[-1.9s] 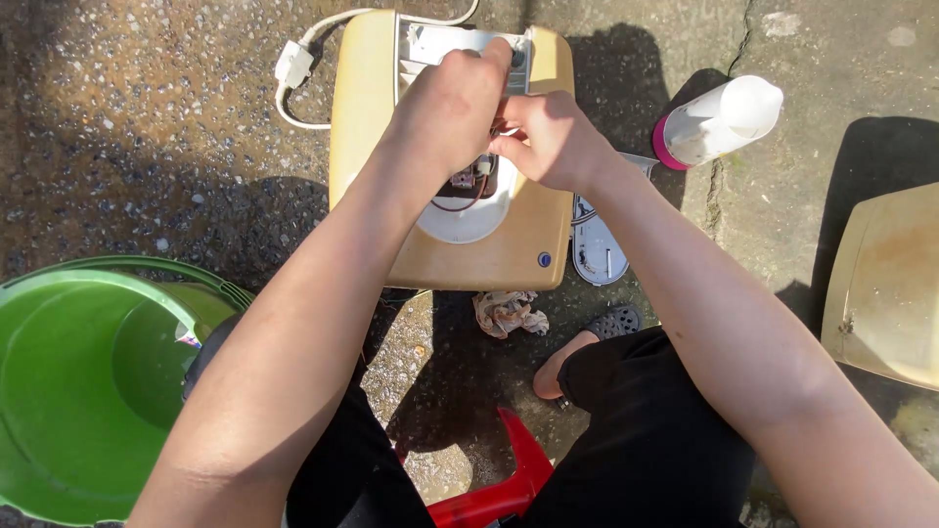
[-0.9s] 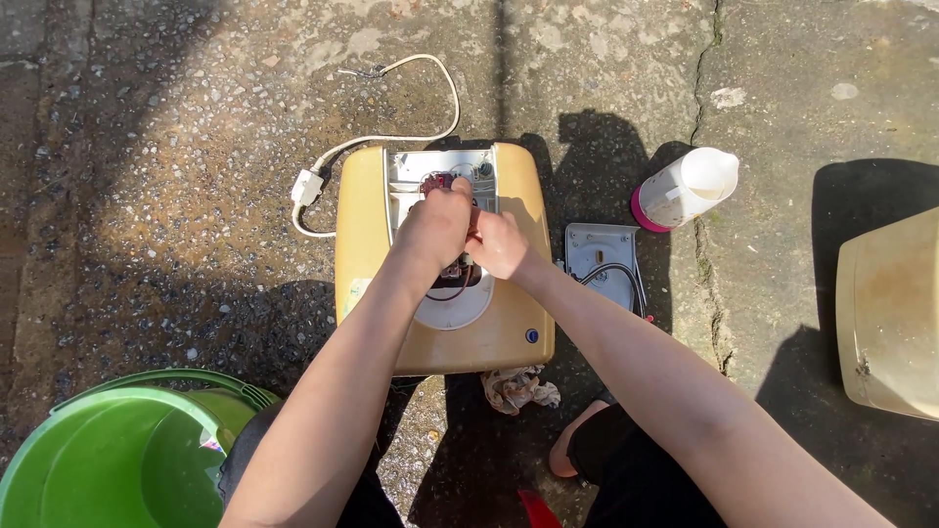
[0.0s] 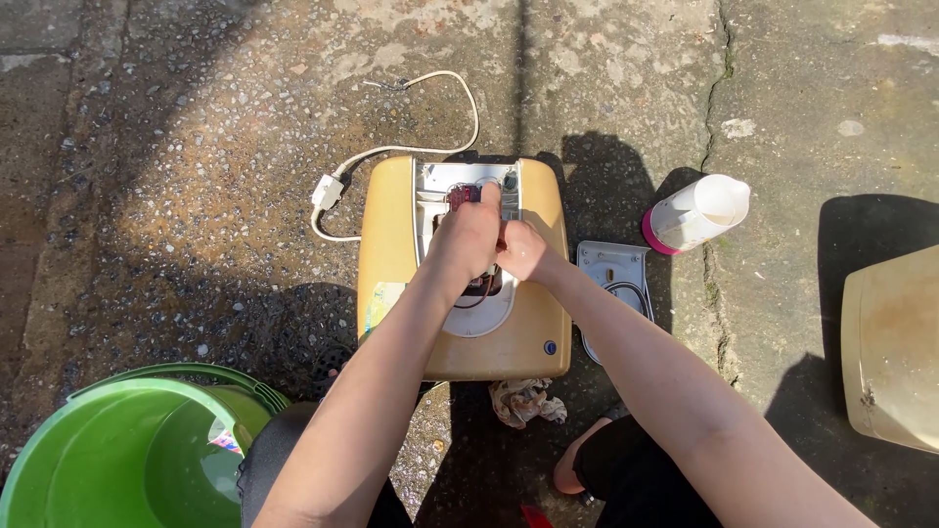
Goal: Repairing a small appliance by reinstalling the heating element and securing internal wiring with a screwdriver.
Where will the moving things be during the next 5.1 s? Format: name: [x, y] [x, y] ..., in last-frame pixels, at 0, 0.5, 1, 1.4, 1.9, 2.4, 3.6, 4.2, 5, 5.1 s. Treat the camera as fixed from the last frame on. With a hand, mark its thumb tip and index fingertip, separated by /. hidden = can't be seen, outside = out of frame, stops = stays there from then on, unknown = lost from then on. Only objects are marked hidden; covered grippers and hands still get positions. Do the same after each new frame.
small silver wrench: hidden hidden [517, 180] [503, 207] [511, 213] [510, 215] [509, 218] [502, 217] [497, 206] [497, 207]
left hand: [489, 248]/[488, 217] [488, 229]/[481, 219] [432, 262]/[425, 210] [437, 259]/[430, 202] [431, 261]/[429, 205] [432, 250]/[433, 208] [460, 278]/[460, 275] [464, 280]/[459, 277] [455, 284]/[467, 280] [456, 286]/[470, 281]
right hand: [490, 246]/[494, 249] [478, 242]/[483, 247] [520, 211]/[509, 211] [518, 231]/[506, 230] [511, 244]/[514, 235] [509, 256]/[517, 240] [480, 268]/[510, 240] [475, 261]/[508, 242] [482, 238]/[513, 246] [480, 238]/[513, 246]

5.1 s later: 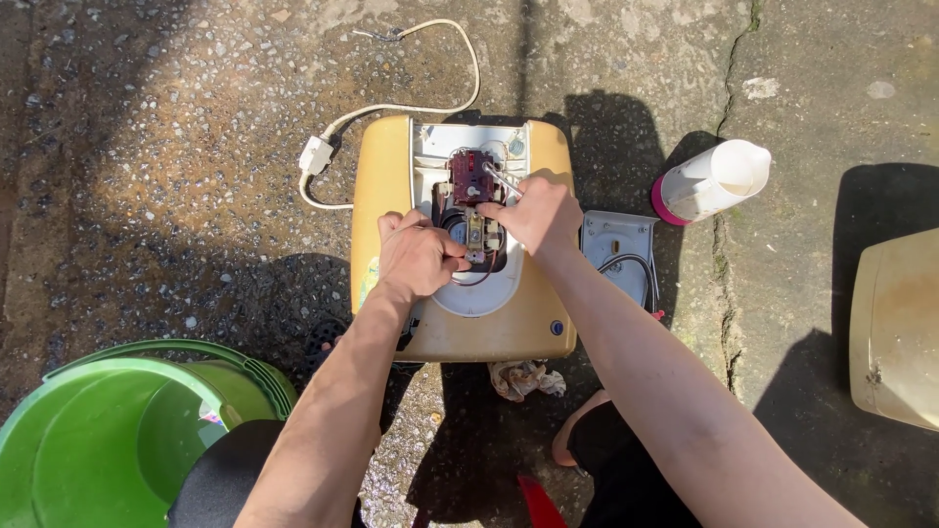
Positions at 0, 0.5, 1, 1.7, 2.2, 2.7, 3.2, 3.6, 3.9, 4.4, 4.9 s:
small silver wrench: [503, 179] [501, 182] [504, 182] [644, 260] [630, 306] [620, 286] [624, 295] stops
long metal screwdriver shaft: hidden hidden hidden hidden [650, 271] [650, 271] [650, 271] [656, 257] [737, 204] [607, 224] [621, 220]
left hand: [457, 262]/[471, 257] [466, 258]/[467, 261] [471, 245]/[456, 196] [649, 261]/[652, 273] [634, 312]/[622, 311] [617, 282]/[615, 269] [636, 266]/[634, 264] [642, 264]/[639, 263] [643, 261]/[632, 244] [616, 239]/[602, 254] [626, 235]/[617, 252]
right hand: [483, 211]/[519, 220] [485, 210]/[521, 220] [490, 199]/[525, 219] [642, 291]/[631, 287] [609, 303]/[583, 279] [621, 306]/[617, 302] [651, 287]/[657, 280] [658, 288]/[661, 293] [694, 225]/[688, 224] [608, 281]/[605, 277] [599, 319]/[602, 318]

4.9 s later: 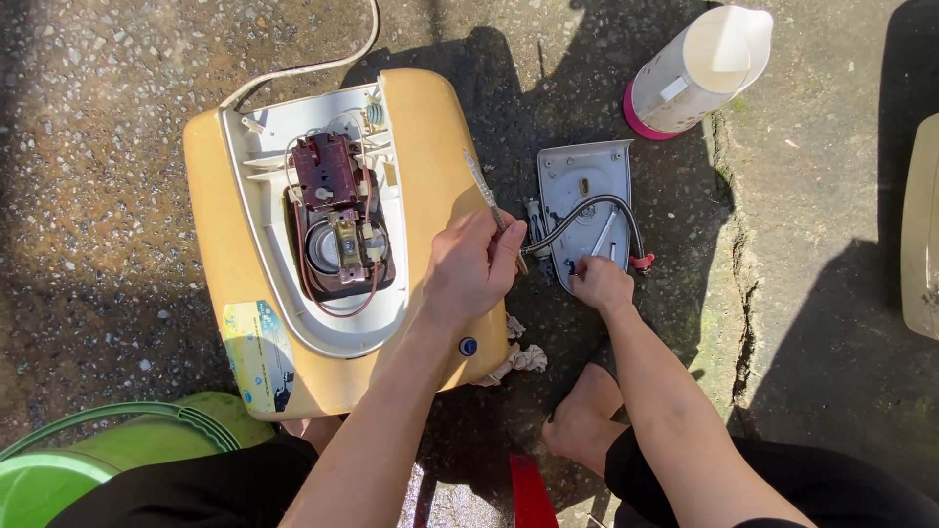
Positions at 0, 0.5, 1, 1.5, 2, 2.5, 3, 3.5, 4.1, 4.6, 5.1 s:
long metal screwdriver shaft: [494, 210] [497, 206] [481, 211] [181, 245] outside outside outside outside [13, 83] hidden hidden
left hand: [519, 221]/[517, 242] [522, 218]/[517, 240] [505, 216]/[508, 237] [230, 252]/[224, 233] outside [23, 325]/outside [10, 314]/outside [94, 157]/[88, 152] [91, 105]/outside outside/[147, 58] [50, 16]/[128, 80]
right hand: [571, 279]/[576, 275] [569, 264]/[569, 262] [600, 184]/[605, 172] [374, 174]/[374, 153] [377, 210]/[369, 205] [368, 230]/[351, 210] [309, 263]/[280, 200] [245, 179]/[239, 135] [263, 122]/[250, 101] [330, 124]/[350, 124] [352, 127]/[355, 124]

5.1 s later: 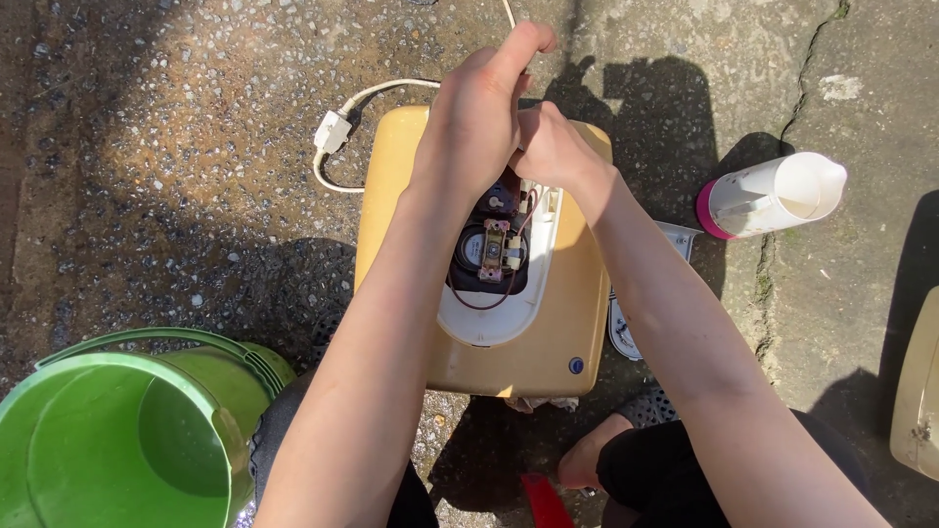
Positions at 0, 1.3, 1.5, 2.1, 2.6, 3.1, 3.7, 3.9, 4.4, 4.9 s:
long metal screwdriver shaft: hidden hidden hidden hidden [519, 55] [523, 42] [458, 18] [440, 14] [433, 6] [492, 21]
left hand: [548, 40]/[526, 87] [508, 79]/[528, 70] [506, 125]/[556, 32] [524, 90]/[537, 81] [499, 81]/[531, 47] [501, 95]/[522, 56] [453, 50]/[469, 21] [437, 46]/[453, 11] [433, 43]/outside [477, 67]/[502, 10]
right hand: [529, 151]/[541, 151] [499, 217]/[506, 173] [498, 217]/[511, 176] [505, 179]/[513, 174] [513, 156]/[518, 164] [519, 148]/[523, 154] [495, 155]/[503, 155] [498, 149]/[503, 149] [537, 144]/[541, 158] [518, 149]/[541, 149]

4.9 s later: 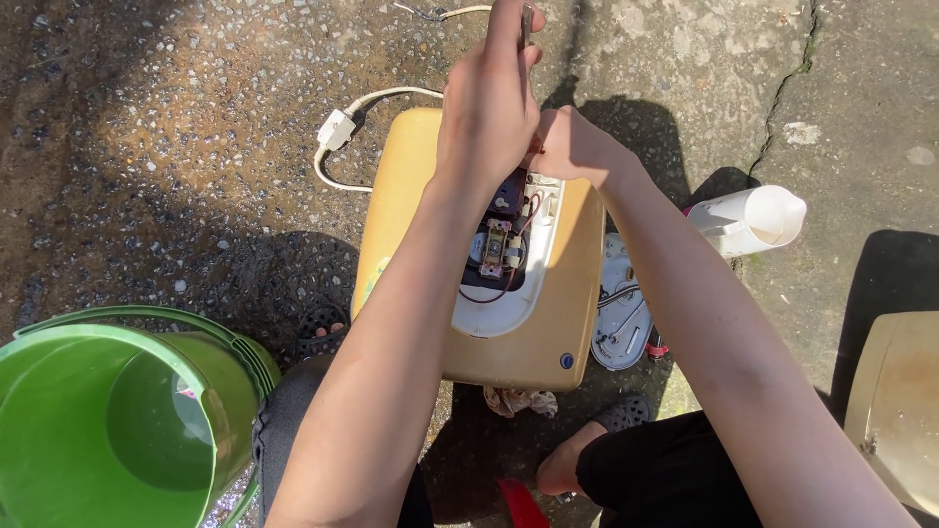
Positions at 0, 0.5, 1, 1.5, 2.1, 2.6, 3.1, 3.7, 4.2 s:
long metal screwdriver shaft: [525, 29] [528, 33] [542, 74] [550, 75] [562, 92] [560, 87] [567, 88] [568, 87] [557, 91]
left hand: [507, 69]/[536, 20] [512, 72]/[539, 25] [517, 124]/[543, 86] [523, 127]/[552, 86] [561, 78]/[559, 109] [526, 134]/[562, 95] [557, 102]/[567, 87] [561, 98]/[566, 97] [570, 107]/[563, 107]
right hand: [524, 155]/[546, 156] [535, 152]/[540, 139] [536, 162]/[545, 164] [536, 157]/[539, 162] [540, 163]/[537, 167] [529, 162]/[534, 156] [530, 141]/[545, 135] [535, 144]/[549, 154] [530, 144]/[556, 146]

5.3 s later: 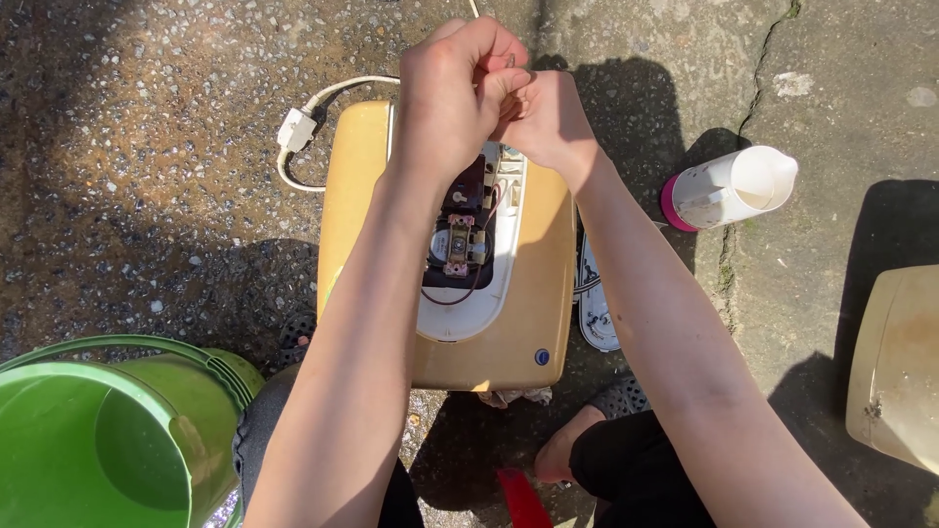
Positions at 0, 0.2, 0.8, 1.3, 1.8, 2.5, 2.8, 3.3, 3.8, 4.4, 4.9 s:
long metal screwdriver shaft: [509, 65] [502, 64] [509, 78] [514, 85] [514, 81] [514, 72] [507, 70] [506, 73] [496, 76] [493, 100] [514, 101]
white and blue screwdriver handle: hidden hidden hidden hidden hidden [575, 269] [583, 256] [597, 232] [613, 206] [622, 88] [578, 22]
left hand: [509, 75]/[516, 68] [492, 77]/[501, 76] [494, 84]/[487, 83] [505, 102]/[499, 86] [505, 92]/[497, 85] [516, 86]/[497, 76] [520, 83]/[494, 83] [521, 87]/[496, 93] [517, 87]/[491, 93] [508, 120]/[485, 126] [522, 120]/[498, 120]
right hand: [494, 105]/[505, 115] [481, 125]/[487, 129] [488, 117]/[493, 134] [498, 135]/[502, 143] [493, 139]/[504, 132] [566, 268]/[590, 267] [573, 267]/[581, 274] [578, 271]/[581, 270] [606, 205]/[630, 212] [635, 98]/[613, 46] [532, 69]/outside

